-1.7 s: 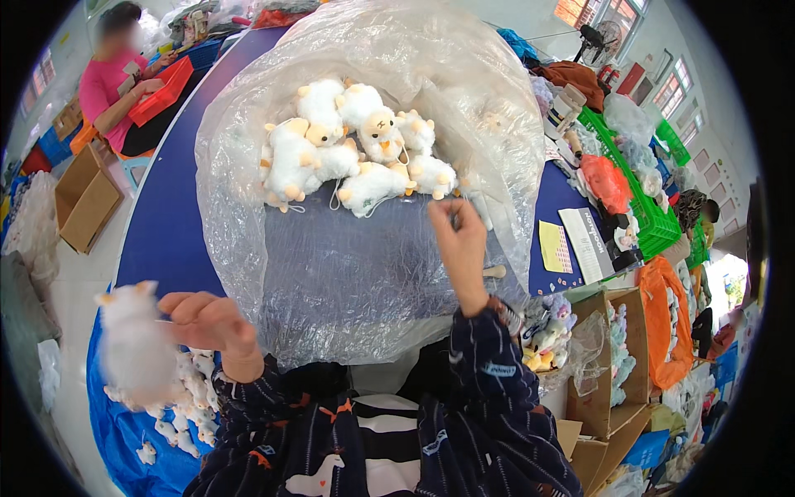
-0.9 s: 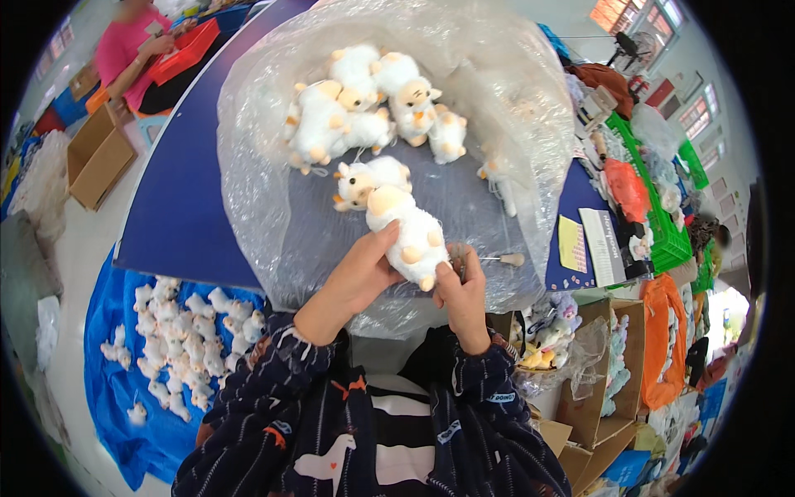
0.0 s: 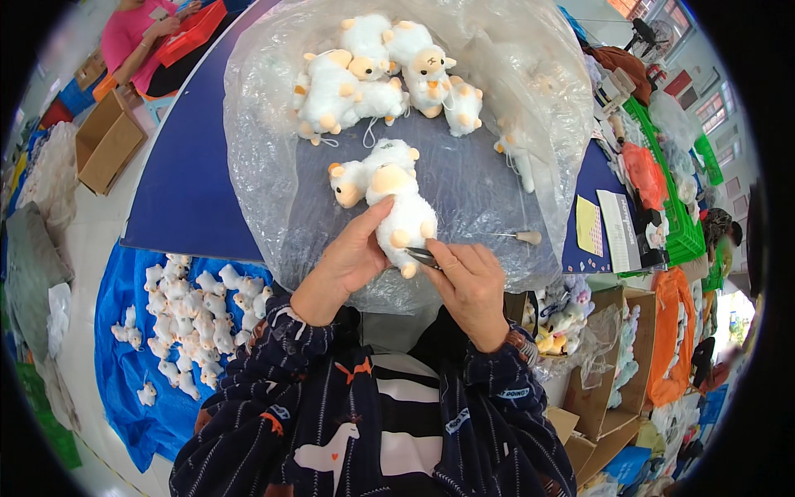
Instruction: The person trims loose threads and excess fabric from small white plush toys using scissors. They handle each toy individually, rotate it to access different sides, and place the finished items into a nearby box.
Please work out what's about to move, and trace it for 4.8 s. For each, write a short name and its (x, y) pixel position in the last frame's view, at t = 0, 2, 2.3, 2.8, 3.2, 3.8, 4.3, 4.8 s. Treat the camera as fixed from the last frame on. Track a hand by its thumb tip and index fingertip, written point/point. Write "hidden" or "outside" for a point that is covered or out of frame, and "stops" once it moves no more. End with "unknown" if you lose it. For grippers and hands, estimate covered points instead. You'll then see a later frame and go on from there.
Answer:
small dark thread snips: (424, 257) (440, 252) (444, 260) (438, 253) (492, 239) (439, 206) (425, 224) (444, 266)
white plush sheep: (402, 219) (395, 222) (396, 221) (400, 219) (407, 232) (174, 304) hidden hidden
white plush sheep: (369, 171) (369, 171) (369, 171) (369, 171) (369, 171) (369, 171) (366, 192) (384, 217)
left hand: (384, 195)/(408, 196) (379, 207)/(398, 200) (378, 206)/(399, 202) (388, 212)/(402, 201) (408, 257)/(397, 215) (184, 279)/(221, 245) (363, 214)/(368, 196) (361, 199)/(385, 194)
right hand: (429, 270)/(434, 242) (429, 260)/(433, 232) (434, 267)/(439, 241) (435, 259)/(436, 242) (456, 237)/(455, 229) (415, 207)/(420, 191) (399, 214)/(408, 206) (421, 260)/(428, 243)

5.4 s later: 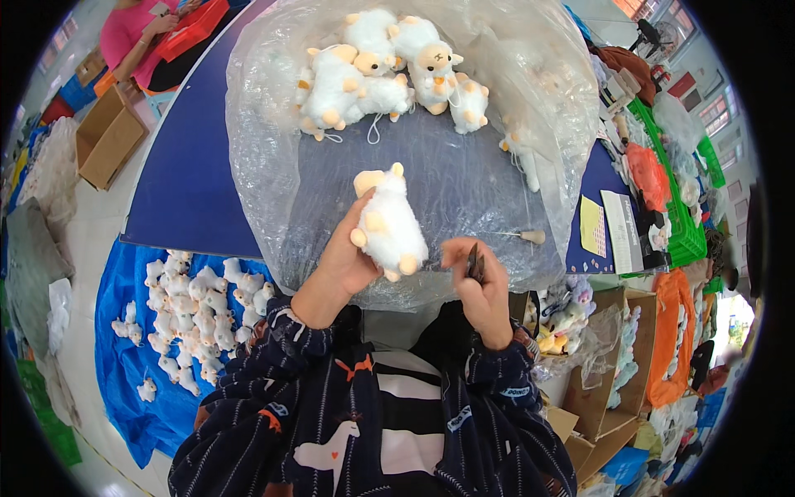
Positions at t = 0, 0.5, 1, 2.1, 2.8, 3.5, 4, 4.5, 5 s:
small dark thread snips: (475, 265) (435, 266) (436, 266) (431, 274) (422, 267) (415, 259) (426, 307) (447, 295) (457, 198)
white plush sheep: (389, 222) (388, 223) (390, 224) (385, 215) (389, 212) (390, 210) (387, 215) (387, 219) (358, 247)
left hand: (367, 196)/(394, 192) (366, 193)/(392, 191) (368, 194)/(393, 192) (365, 188)/(388, 188) (373, 188)/(396, 188) (377, 185)/(397, 186) (374, 202)/(388, 194) (390, 240)/(382, 205) (346, 266)/(353, 221)
right hand: (450, 275)/(445, 248) (425, 274)/(433, 244) (424, 273)/(434, 245) (429, 288)/(436, 260) (425, 280)/(432, 257) (420, 269)/(426, 248) (406, 308)/(406, 288) (421, 311)/(415, 281) (444, 201)/(437, 208)

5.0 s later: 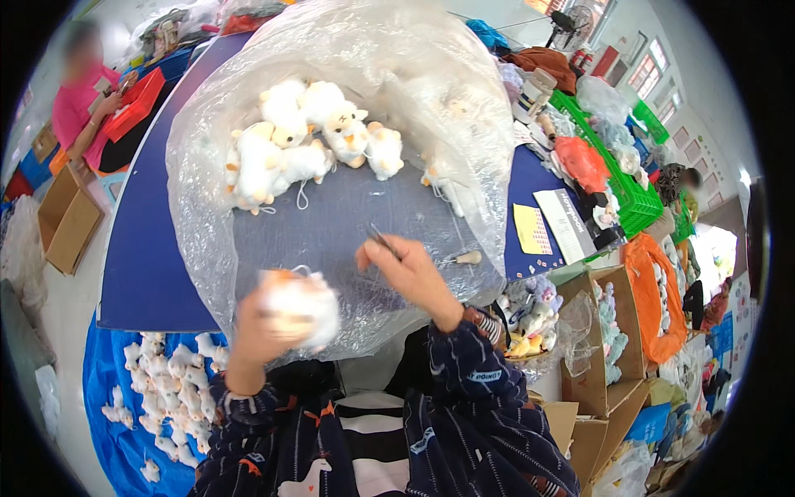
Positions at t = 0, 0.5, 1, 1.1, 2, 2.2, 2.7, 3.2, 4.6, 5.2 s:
small dark thread snips: (384, 244) (495, 169) (418, 231) (396, 266) (406, 293) (396, 298) (403, 292) (396, 287) (380, 192) (391, 230)
white plush sheep: (445, 185) (464, 177) (373, 234) (347, 271) (335, 294) (338, 290) (335, 286) (333, 283) (64, 356) hidden
white plush sheep: (304, 163) (304, 163) (304, 163) (304, 163) (304, 163) (304, 163) (304, 163) (304, 163) (304, 163) (323, 202)
left hand: (294, 326)/(292, 286) (267, 308)/(299, 294) (336, 289)/(340, 264) (329, 286)/(338, 257) (350, 305)/(338, 273) (353, 301)/(339, 270) (336, 291)/(340, 271) (330, 283)/(341, 272) (116, 350)/(116, 320) (292, 277)/(315, 266)
right hand: (370, 250)/(368, 256) (481, 176)/(497, 162) (406, 247)/(392, 241) (388, 273)/(366, 279) (372, 294)/(376, 283) (368, 293)/(371, 287) (371, 290)/(375, 285) (376, 296)/(375, 276) (360, 194)/(363, 193) (366, 227)/(373, 223)

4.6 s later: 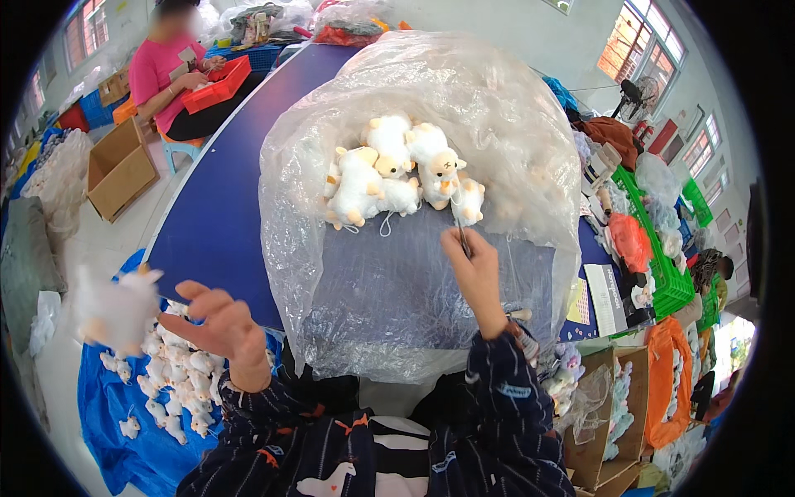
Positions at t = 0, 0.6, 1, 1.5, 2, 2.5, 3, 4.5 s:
small dark thread snips: (465, 241) (465, 276) (442, 355) (440, 312) (458, 288) (440, 325) (432, 349) (401, 327)
white plush sheep: (397, 195) (416, 238) (382, 305) (386, 330) (386, 324) (372, 310) (366, 299) hidden
white plush sheep: (355, 186) (355, 186) (355, 186) (355, 186) (355, 186) (355, 186) (355, 186) (384, 289)
left hand: (170, 316)/(188, 291) (370, 297)/(389, 292) (375, 304)/(389, 294) (387, 349)/(387, 315) (389, 331)/(393, 311) (353, 283)/(377, 282) (343, 278)/(368, 279) (379, 316)/(364, 280)
right hand: (447, 238)/(448, 238) (443, 269)/(450, 266) (429, 346)/(433, 334) (418, 315)/(411, 314) (438, 286)/(427, 292) (411, 322)/(414, 308) (397, 340)/(404, 325) (393, 321)/(397, 312)

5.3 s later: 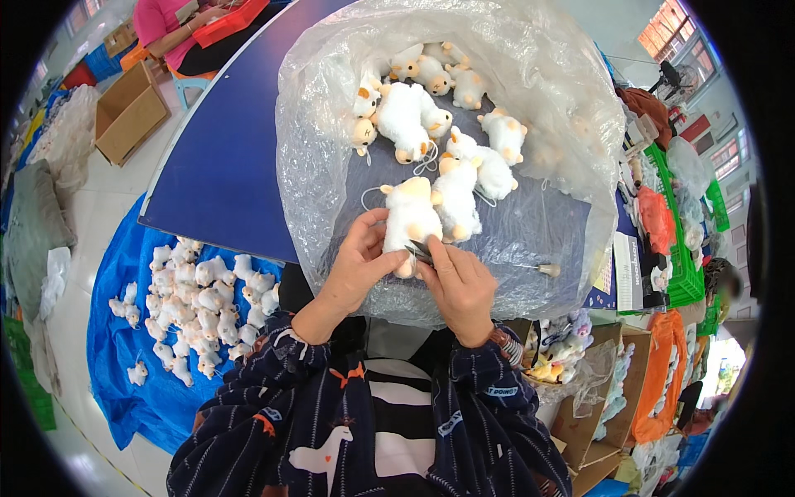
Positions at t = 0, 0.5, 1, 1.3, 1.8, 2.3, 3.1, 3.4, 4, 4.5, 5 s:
small dark thread snips: (421, 251) (452, 276) (474, 254) (452, 268) (475, 235) (498, 251) (471, 272) (467, 271) (472, 267) (477, 269) (447, 286)
white plush sheep: (411, 224) (415, 227) (412, 259) (395, 281) (377, 248) (122, 251) hidden hidden hidden hidden hidden
white plush sheep: (456, 198) (456, 198) (456, 198) (456, 198) (454, 197) (435, 216) (415, 267) (413, 270) (412, 266) (407, 267) (385, 258)
left hand: (403, 252)/(390, 214) (395, 265)/(397, 213) (403, 284)/(400, 235) (382, 302)/(390, 259) (371, 273)/(374, 230) (199, 290)/(259, 201) (409, 296)/(414, 247) (410, 291)/(417, 257) (413, 288)/(415, 250) (406, 290)/(405, 253) (373, 270)/(365, 229)
right hand: (425, 266)/(435, 239) (427, 272)/(441, 254) (443, 255)/(444, 241) (424, 272)/(427, 265) (462, 235)/(480, 224) (474, 251)/(475, 247) (450, 268)/(453, 254) (435, 273)/(440, 266) (437, 269)/(446, 264) (435, 272)/(442, 258) (416, 289)/(431, 251)

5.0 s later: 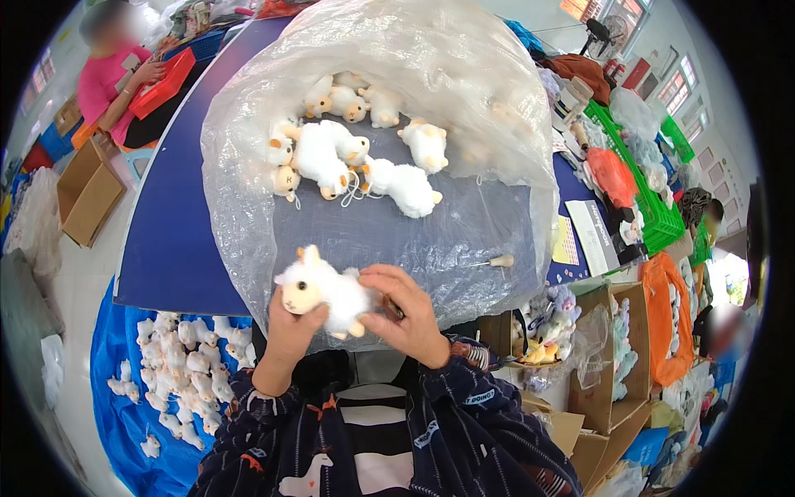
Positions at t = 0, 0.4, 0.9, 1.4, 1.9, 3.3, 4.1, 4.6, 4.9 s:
small dark thread snips: (390, 306) (385, 300) (377, 287) (369, 276) (434, 266) (365, 178) (427, 256) (442, 249) (418, 249)
white plush sheep: (323, 293) (292, 286) hidden hidden hidden hidden hidden hidden hidden
white plush sheep: (401, 185) (401, 185) (392, 176) (364, 215) (379, 266) (99, 362) hidden hidden hidden
white plush sheep: (320, 158) (320, 158) (320, 158) (320, 158) (320, 158) (328, 156) (307, 241) (366, 281) (365, 273)
left hand: (322, 305)/(307, 269) (254, 288)/(241, 255) (225, 270)/(249, 256) (351, 229)/(363, 224) (388, 291)/(378, 254) (192, 364)/(201, 313) (324, 282)/(336, 237) (373, 311)/(366, 259) (372, 294)/(365, 259)
right hand: (361, 315)/(366, 277) (367, 299)/(365, 280) (403, 199)/(418, 189) (376, 286)/(379, 261) (403, 271)/(407, 254) (351, 181)/(361, 166) (402, 265)/(397, 257) (414, 251)/(412, 237) (391, 254)/(392, 248)

